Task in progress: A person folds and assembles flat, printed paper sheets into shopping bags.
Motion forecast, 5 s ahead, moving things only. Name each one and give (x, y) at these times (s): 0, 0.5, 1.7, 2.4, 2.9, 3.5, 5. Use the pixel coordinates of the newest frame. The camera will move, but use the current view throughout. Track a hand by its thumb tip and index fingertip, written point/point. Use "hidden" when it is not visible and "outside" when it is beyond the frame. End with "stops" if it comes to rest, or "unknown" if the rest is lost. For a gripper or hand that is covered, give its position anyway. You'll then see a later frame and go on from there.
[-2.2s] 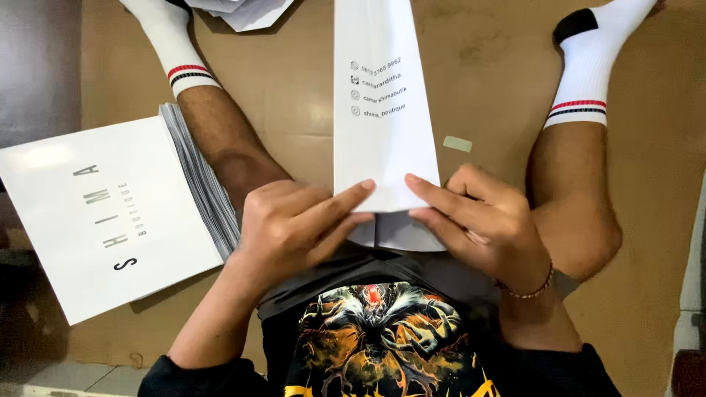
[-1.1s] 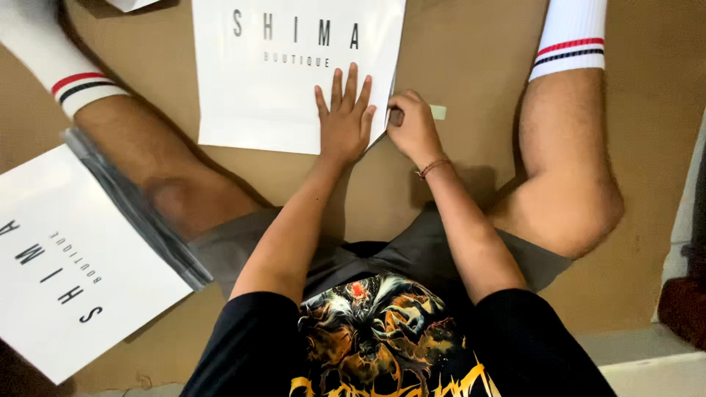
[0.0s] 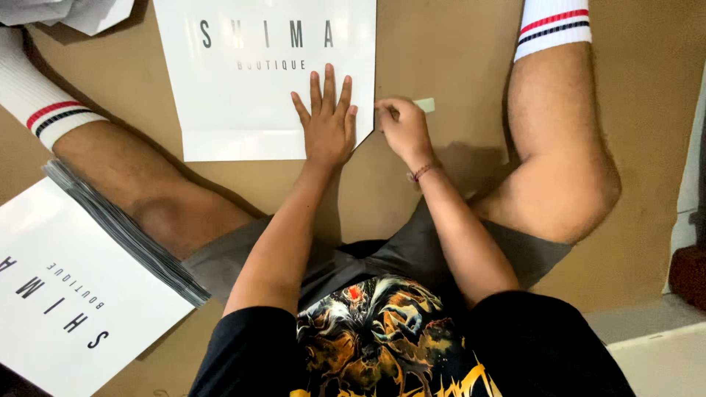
white SHIMA paper bag: (270, 66) (268, 68) (287, 51) (274, 85) (272, 84) (269, 87) (213, 134)
small pale green creasing tool: (424, 106) (413, 109) (381, 146) stops
left hand: (352, 107)/(348, 77) (351, 107)/(348, 77) (272, 143)/(261, 146) (351, 159)/(309, 95) (353, 137)/(309, 92) (347, 134)/(303, 88) (339, 232)/(269, 197)
right hand: (385, 107)/(375, 104) (420, 104)/(411, 96) (333, 164)/(334, 157) (361, 151)/(356, 147) (353, 135)/(359, 126) (352, 154)/(359, 159) (367, 161)/(372, 129)

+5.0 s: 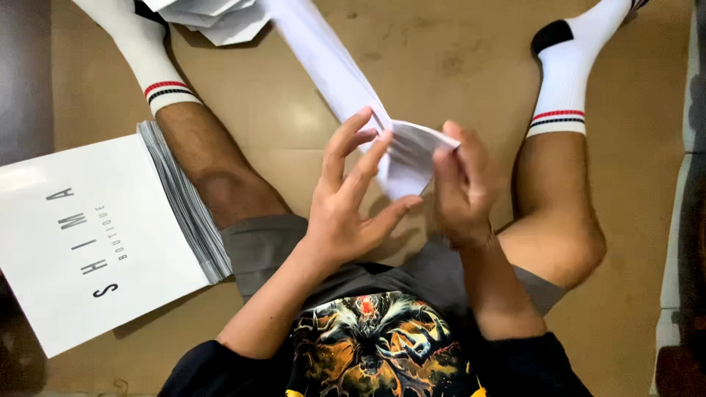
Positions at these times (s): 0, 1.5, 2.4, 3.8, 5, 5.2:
white SHIMA paper bag: (353, 99) (341, 87) (382, 98) (335, 115) stops
small pale green creasing tool: (412, 184) (412, 184) (412, 184) (412, 184) (492, 106) (480, 117)
left hand: (412, 193)/(388, 140) (289, 171)/(301, 151) (361, 187)/(370, 173) (396, 164)/(395, 142) (404, 175)/(394, 139) (407, 177)/(394, 139)
right hand: (443, 148)/(455, 125) (425, 153)/(409, 147) (389, 189)/(380, 172) (410, 168)/(409, 169) (467, 137)/(476, 116) (478, 128)/(477, 119)

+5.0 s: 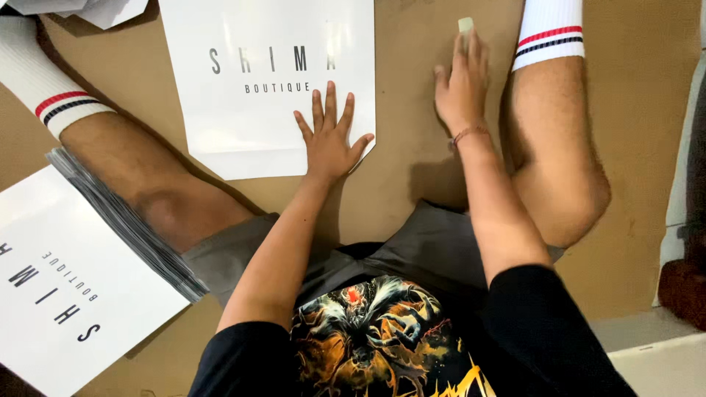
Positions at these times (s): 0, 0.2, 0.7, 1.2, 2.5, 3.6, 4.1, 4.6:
white SHIMA paper bag: (274, 77) (272, 78) (270, 79) (273, 92) (302, 80) (317, 82) (320, 88) (325, 104)
small pale green creasing tool: (466, 26) (454, 43) (365, 91) (347, 181) (384, 165) (410, 27) (427, 52) (443, 75)
left hand: (372, 135)/(352, 94) (376, 137)/(353, 94) (375, 136)/(348, 90) (324, 118)/(318, 99) (286, 94)/(249, 72) (298, 116)/(287, 128) (298, 115)/(288, 124) (320, 153)/(290, 92)
right hand: (440, 73)/(447, 44) (453, 57)/(451, 45) (370, 97)/(363, 99) (363, 181)/(353, 182) (358, 90)/(386, 54) (413, 32)/(411, 24) (337, 181)/(328, 175) (451, 79)/(447, 68)

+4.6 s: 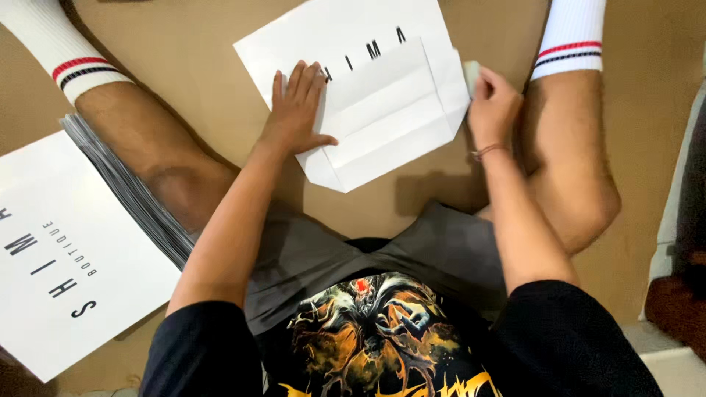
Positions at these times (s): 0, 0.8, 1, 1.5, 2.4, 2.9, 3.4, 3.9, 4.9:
white SHIMA paper bag: (355, 90) (348, 67) (347, 69) (352, 57) (333, 85) outside outside outside hidden
white SHIMA paper bag: (68, 254) (68, 254) (68, 254) (68, 254) (68, 254) (68, 254) (66, 253) outside (337, 101)
left hand: (342, 141)/(318, 77) (272, 128)/(274, 106) (301, 171)/(277, 132) (295, 123)/(291, 96) (249, 99)/(231, 103) outside outside outside (322, 109)/(321, 62)
right hand: (479, 80)/(476, 69) (421, 164)/(411, 123) (428, 149)/(432, 119) (370, 115)/(368, 109) (419, 115)/(420, 96) outside (305, 141)/(310, 139) (297, 122)/(292, 120) (414, 82)/(441, 63)

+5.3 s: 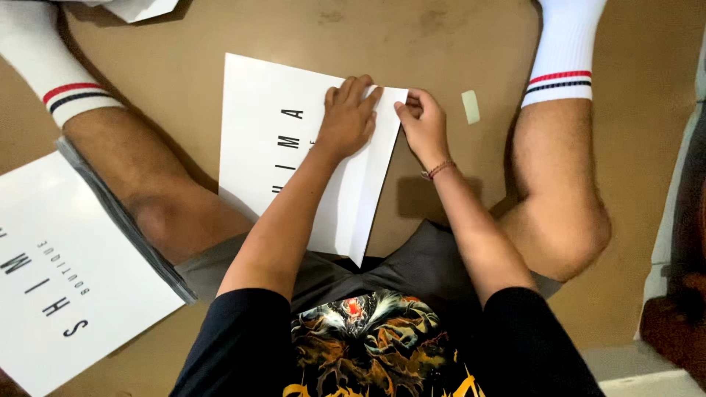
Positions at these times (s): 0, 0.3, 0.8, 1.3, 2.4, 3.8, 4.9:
white SHIMA paper bag: (307, 157) (304, 153) (306, 148) (305, 152) (312, 88) (310, 153) (278, 97)
small pale green creasing tool: (470, 107) (470, 107) (470, 107) (381, 81) hidden hidden (424, 126)
left hand: (373, 117)/(381, 92) (365, 105)/(384, 91) (380, 110)/(389, 87) (381, 120)/(374, 76) (388, 263)/(382, 211) (296, 285)/(297, 273) (358, 146)/(353, 118)
right hand: (399, 100)/(407, 92) (404, 120)/(385, 107) (429, 114)/(422, 116) (403, 79)/(384, 79) (382, 248)/(414, 168) (357, 272)/(339, 259) (380, 160)/(378, 147)

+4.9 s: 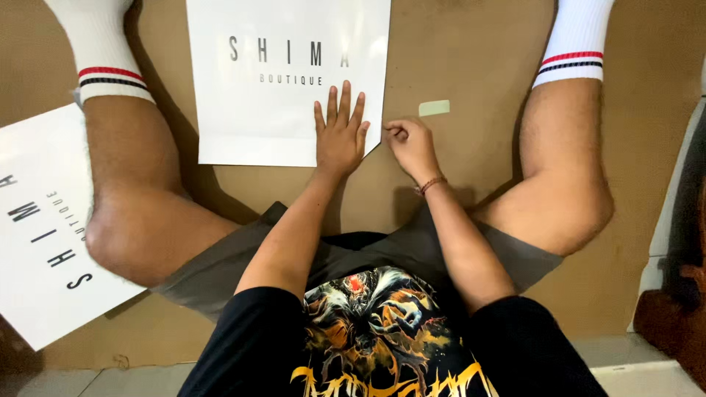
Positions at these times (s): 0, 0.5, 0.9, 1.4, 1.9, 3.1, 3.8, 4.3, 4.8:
white SHIMA paper bag: (289, 71) (287, 70) (290, 71) (286, 77) (303, 60) (293, 87) (291, 87) (289, 81) (290, 79)
small pale green creasing tool: (434, 107) (434, 107) (393, 98) (353, 168) (400, 150) hidden hidden (403, 126) hidden
left hand: (367, 122)/(364, 94) (368, 122)/(364, 95) (384, 136)/(362, 93) (351, 121)/(351, 93) (283, 145)/(270, 139) (360, 172)/(324, 115) (355, 158)/(321, 114) (353, 156)/(319, 112) (346, 153)/(340, 142)
right hand: (388, 139)/(386, 126) (393, 116)/(391, 119) (399, 101)/(397, 95) (366, 177)/(357, 173) (364, 160)/(359, 154) (360, 160)/(367, 151) (357, 176)/(356, 177) (397, 128)/(405, 129) (374, 141)/(369, 141)

